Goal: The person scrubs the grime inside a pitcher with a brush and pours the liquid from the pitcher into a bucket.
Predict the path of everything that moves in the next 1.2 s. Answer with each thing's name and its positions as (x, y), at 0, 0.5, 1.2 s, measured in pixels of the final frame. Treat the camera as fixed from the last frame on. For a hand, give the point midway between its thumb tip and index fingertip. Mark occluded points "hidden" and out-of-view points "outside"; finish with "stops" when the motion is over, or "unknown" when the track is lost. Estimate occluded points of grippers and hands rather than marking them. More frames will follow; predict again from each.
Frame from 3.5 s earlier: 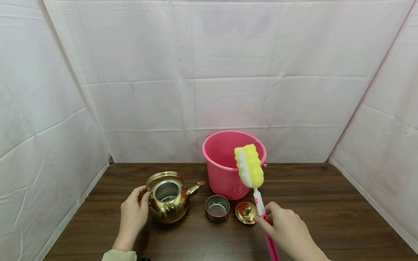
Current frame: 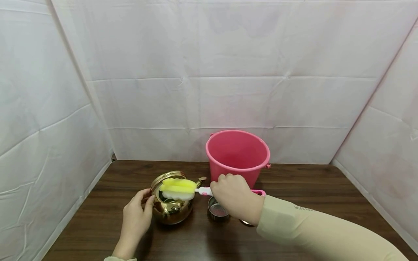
yellow sponge brush with pink handle: (209, 191) (205, 187) (197, 183)
right hand: (224, 192) (217, 184) (210, 180)

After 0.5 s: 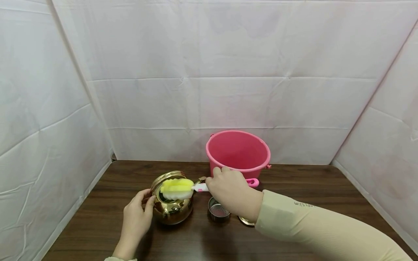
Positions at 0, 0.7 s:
yellow sponge brush with pink handle: (205, 187) (197, 183)

